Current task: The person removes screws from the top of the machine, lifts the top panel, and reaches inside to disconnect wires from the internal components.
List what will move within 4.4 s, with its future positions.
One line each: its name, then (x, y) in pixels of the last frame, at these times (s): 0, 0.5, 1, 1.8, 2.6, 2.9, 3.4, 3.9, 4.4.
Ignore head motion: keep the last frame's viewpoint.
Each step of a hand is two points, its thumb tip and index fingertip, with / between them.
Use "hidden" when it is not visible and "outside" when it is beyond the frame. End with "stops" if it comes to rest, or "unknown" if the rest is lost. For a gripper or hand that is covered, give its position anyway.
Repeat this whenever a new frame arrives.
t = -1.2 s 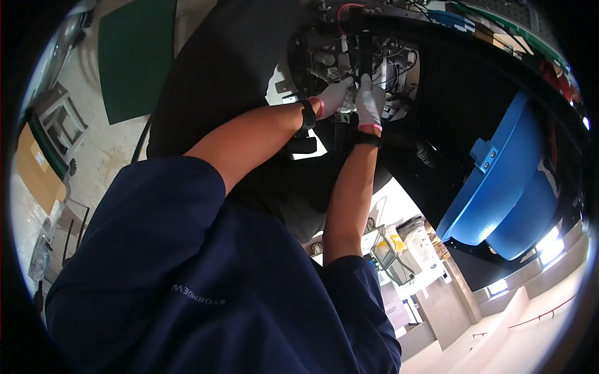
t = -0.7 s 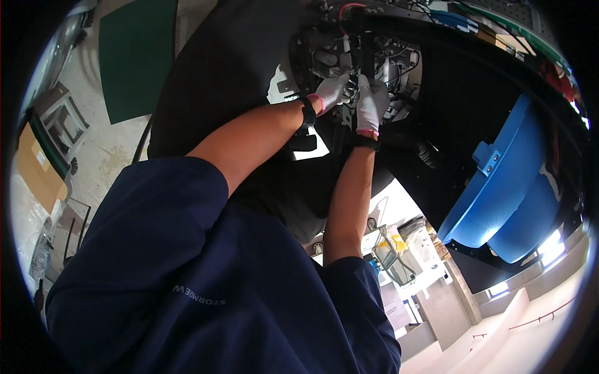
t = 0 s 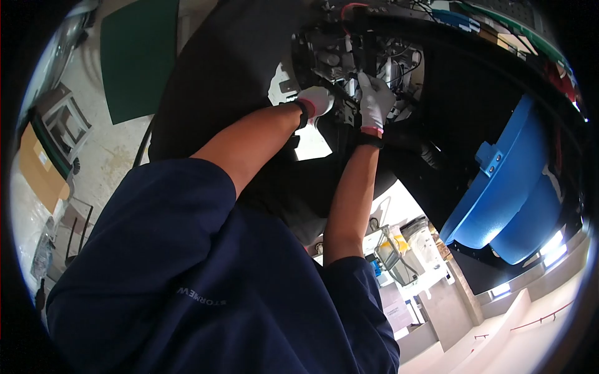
left hand: (333, 99)/(325, 99) (326, 113)/(317, 115) stops

